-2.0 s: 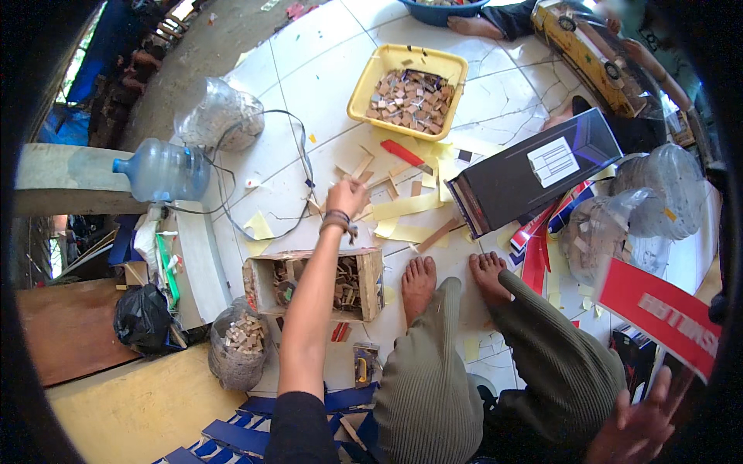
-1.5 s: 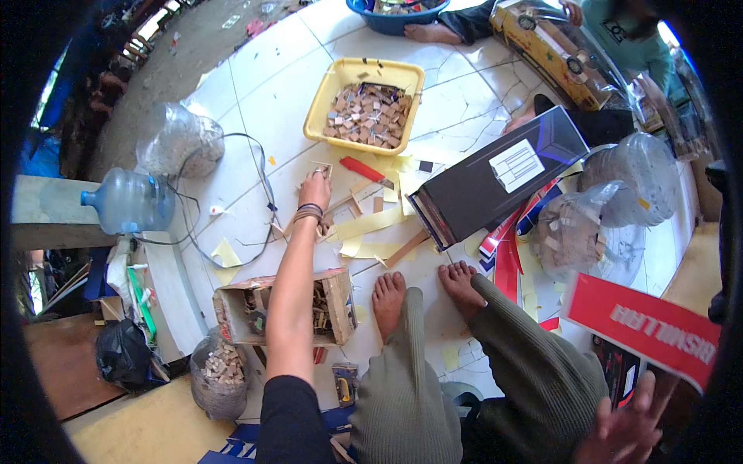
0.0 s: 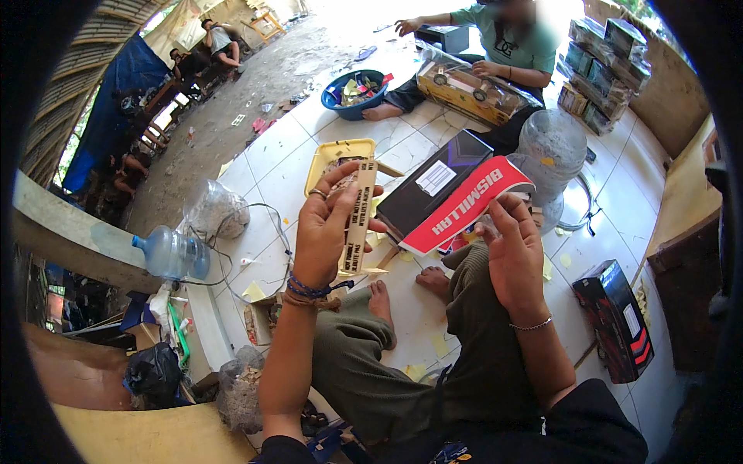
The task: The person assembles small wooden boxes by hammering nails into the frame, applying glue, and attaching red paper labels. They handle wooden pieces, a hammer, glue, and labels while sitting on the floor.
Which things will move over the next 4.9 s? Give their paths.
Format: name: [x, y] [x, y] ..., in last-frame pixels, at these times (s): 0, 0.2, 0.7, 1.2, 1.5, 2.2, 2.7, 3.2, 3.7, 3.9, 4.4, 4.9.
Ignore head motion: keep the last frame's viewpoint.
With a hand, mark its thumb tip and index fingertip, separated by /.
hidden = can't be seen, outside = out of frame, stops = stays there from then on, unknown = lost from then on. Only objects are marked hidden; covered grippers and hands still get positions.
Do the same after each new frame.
U-shaped wooden frame with printed text: [360, 217] [351, 216] [344, 223] [315, 223] [314, 234] [291, 238] [275, 227] [306, 301] [272, 312] [257, 282] [242, 296] [313, 361]
red BISMILLAH label: [467, 205] [461, 216] [501, 281] [408, 307] stops
left hand: [351, 185]/[356, 166] [339, 185]/[345, 169] [333, 188]/[342, 177] [299, 195]/[320, 190] [293, 207]/[307, 195] [284, 212]/[306, 199] [273, 204]/[294, 195] [287, 269]/[300, 266] [240, 301]/[258, 285] [248, 288]/[259, 286] [226, 299]/[235, 303] [300, 346]/[315, 346]
right hand: [501, 207]/[496, 194] [492, 211]/[486, 200] [516, 279]/[523, 262] [531, 249]/[527, 230] [527, 286]/[529, 290] [479, 360]/[480, 358] [513, 416]/[512, 420] [512, 371]/[513, 372] [463, 297]/[469, 285] [457, 295]/[460, 266] [498, 275]/[501, 269] [444, 300]/[445, 291]

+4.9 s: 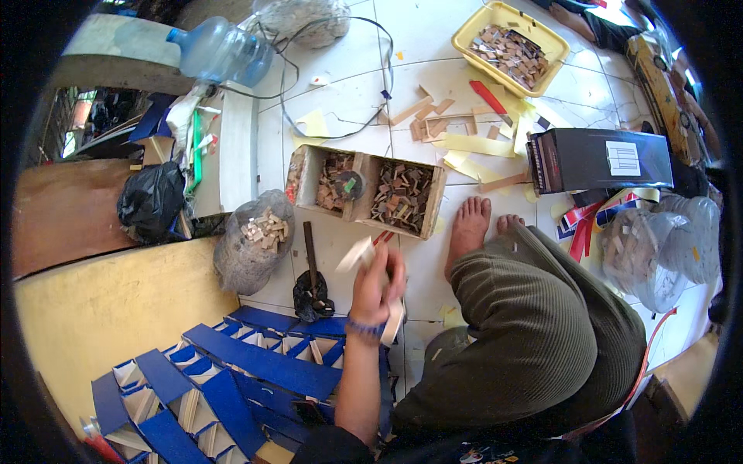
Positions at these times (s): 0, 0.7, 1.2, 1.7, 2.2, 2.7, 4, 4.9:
U-shaped wooden frame with printed text: [374, 284] [384, 251] [354, 258] [538, 361] [612, 370] [661, 359] [625, 338] [626, 344]
red utility knife with long blade: [383, 237] [389, 235] [364, 246] [628, 308] [660, 335] [706, 316] [694, 259] [693, 271]
left hand: [367, 258]/[387, 266] [395, 246]/[377, 236] [364, 263]/[346, 254] [534, 347]/[562, 357] [607, 351]/[660, 355] [660, 349]/[698, 333] [649, 315]/[670, 276] [652, 329]/[672, 289]
right hand: [524, 259]/[530, 249] [549, 313]/[553, 304] [659, 328]/[661, 312] unknown

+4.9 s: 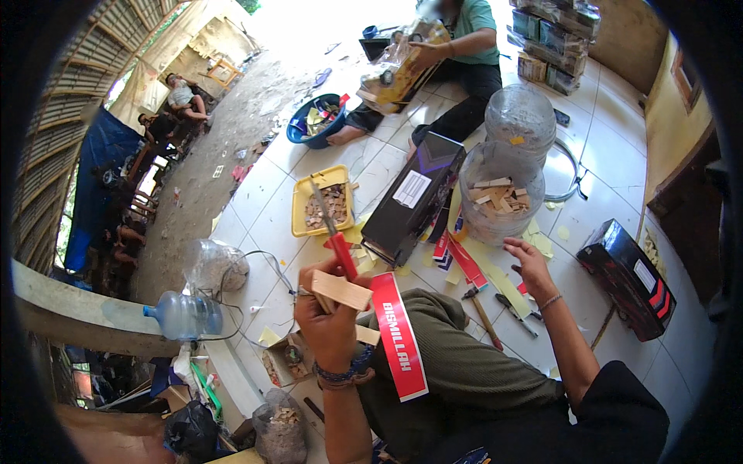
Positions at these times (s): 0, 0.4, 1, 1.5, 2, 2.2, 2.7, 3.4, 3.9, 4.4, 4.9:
U-shaped wooden frame with printed text: [342, 302] [420, 329] [472, 373] [526, 371] [521, 348] [521, 342] [517, 353] [510, 353] [509, 360] [522, 363] [529, 339]
red utility knife with long blade: [337, 240] [460, 263] [531, 318] [567, 325] [552, 353] [548, 346] [536, 360] [528, 356] [527, 362] [556, 346] [547, 363]
left hand: [364, 278]/[339, 259] [427, 300]/[414, 265] [457, 321]/[475, 329] [545, 364]/[536, 337] [537, 346]/[520, 324] [528, 339]/[517, 320] [512, 355]/[510, 340] [510, 355]/[505, 339] [508, 360]/[511, 347] [505, 365]/[506, 352] [509, 354]/[504, 323]
right hand: [509, 240]/[503, 237] [454, 303]/[405, 263] [539, 287]/[511, 299] [573, 335]/[557, 318] [529, 374]/[531, 355] [531, 355]/[533, 344] [525, 384]/[546, 341] [519, 381]/[542, 342] [521, 377]/[548, 348] [553, 360]/[561, 338] [548, 346]/[557, 341]

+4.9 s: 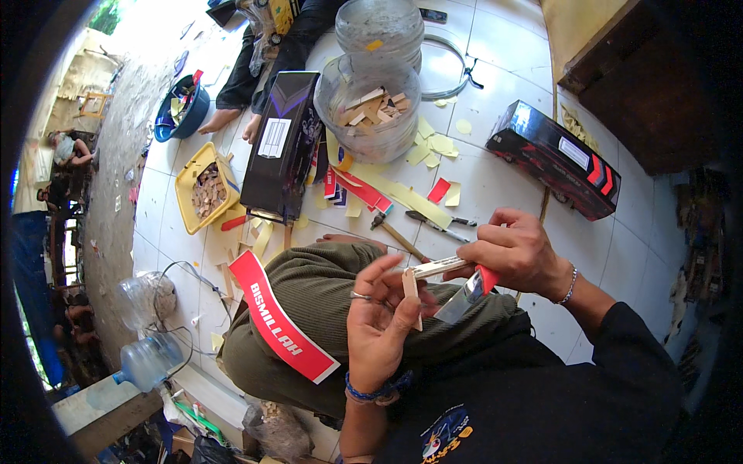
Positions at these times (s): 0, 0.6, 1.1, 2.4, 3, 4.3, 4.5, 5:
U-shaped wooden frame with printed text: [437, 268] [441, 274] [432, 263] [411, 277] [431, 265] [461, 252] [459, 253] [455, 265]
red utility knife with long blade: [474, 288] [478, 278] [460, 281] [434, 279] [465, 195] [514, 210] [512, 209] [487, 226]
left hand: [410, 297]/[397, 257] [418, 299]/[416, 271] [397, 297]/[396, 274] [387, 296]/[388, 276] [374, 293]/[383, 277] [428, 302]/[411, 279] [436, 308]/[408, 277] [428, 321]/[419, 287]
right hand: [469, 266]/[477, 258] [469, 271]/[466, 259] [454, 314]/[439, 249] [427, 312]/[409, 238] [460, 218]/[454, 173] [498, 226]/[483, 223] [497, 223]/[481, 223] [478, 225]/[463, 242]

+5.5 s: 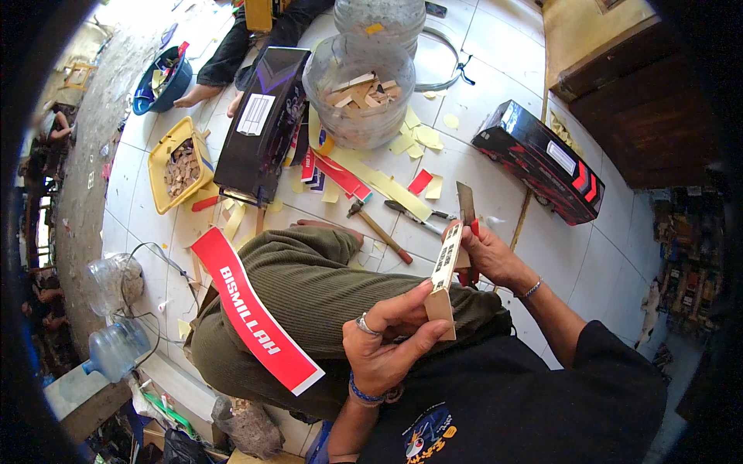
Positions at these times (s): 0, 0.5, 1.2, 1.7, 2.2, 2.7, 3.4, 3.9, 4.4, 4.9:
U-shaped wooden frame with printed text: [445, 264] [443, 265] [356, 321] [393, 354] [429, 283] [425, 282] [451, 319] [384, 365] [330, 315] [341, 310]
red utility knife with long blade: [470, 225] [470, 222] [582, 255] [550, 276] [563, 269] [534, 274] [587, 242] [543, 277] [538, 267] [518, 209]
left hand: [443, 327]/[422, 283] [419, 319]/[410, 277] [415, 296]/[391, 277] [418, 304]/[395, 277] [420, 286]/[412, 285] [418, 288]/[404, 296] [404, 297]/[384, 303] [400, 296]/[366, 278] [400, 297]/[390, 266] [409, 311]/[409, 280]
right hand: [459, 225]/[447, 248] [457, 224]/[445, 250] [474, 276]/[453, 252] [467, 314]/[450, 274] [462, 304]/[467, 260] [442, 312]/[457, 266] [476, 265]/[476, 249] [438, 316]/[446, 275] [431, 305]/[440, 265] [466, 214]/[477, 214]

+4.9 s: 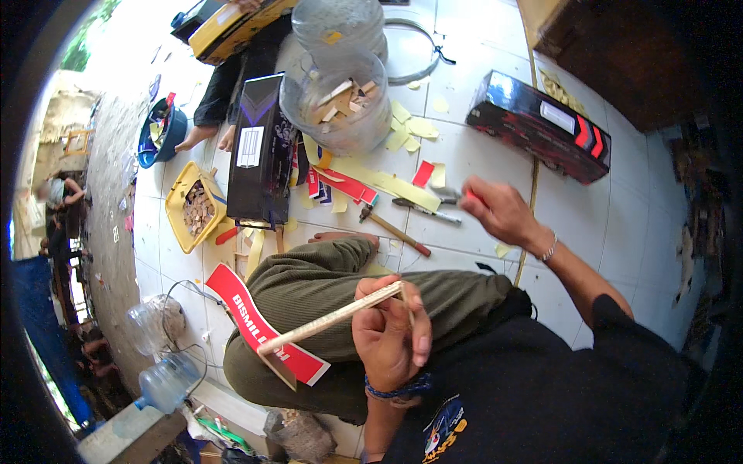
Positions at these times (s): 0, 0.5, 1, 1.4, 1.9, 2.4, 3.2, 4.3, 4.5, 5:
U-shaped wooden frame with printed text: [332, 318] [333, 310] [347, 297] [380, 249] [370, 246] [367, 245] [370, 246] [376, 248] stops
red utility knife with long blade: [464, 197] [457, 251] [496, 259] [485, 255] stops
small white glue bottle: [506, 197] [506, 197] [506, 197] [507, 194] [471, 157] [284, 221] [285, 208] [280, 217] [275, 220] [297, 215]
left hand: [396, 311]/[395, 281] [397, 296]/[391, 274] [401, 270]/[384, 251] [405, 262]/[413, 259] [389, 257]/[370, 224] [377, 262]/[368, 224] [380, 263]/[369, 223] [385, 264]/[373, 224] stops
right hand: [454, 202]/[470, 198] [441, 266]/[449, 246] [475, 253]/[488, 253] [493, 201]/[506, 198] [451, 189]/[454, 174] [428, 218]/[434, 188] [425, 201]/[433, 181] [425, 207]/[433, 178] [424, 209]/[432, 180] [427, 202]/[437, 176]

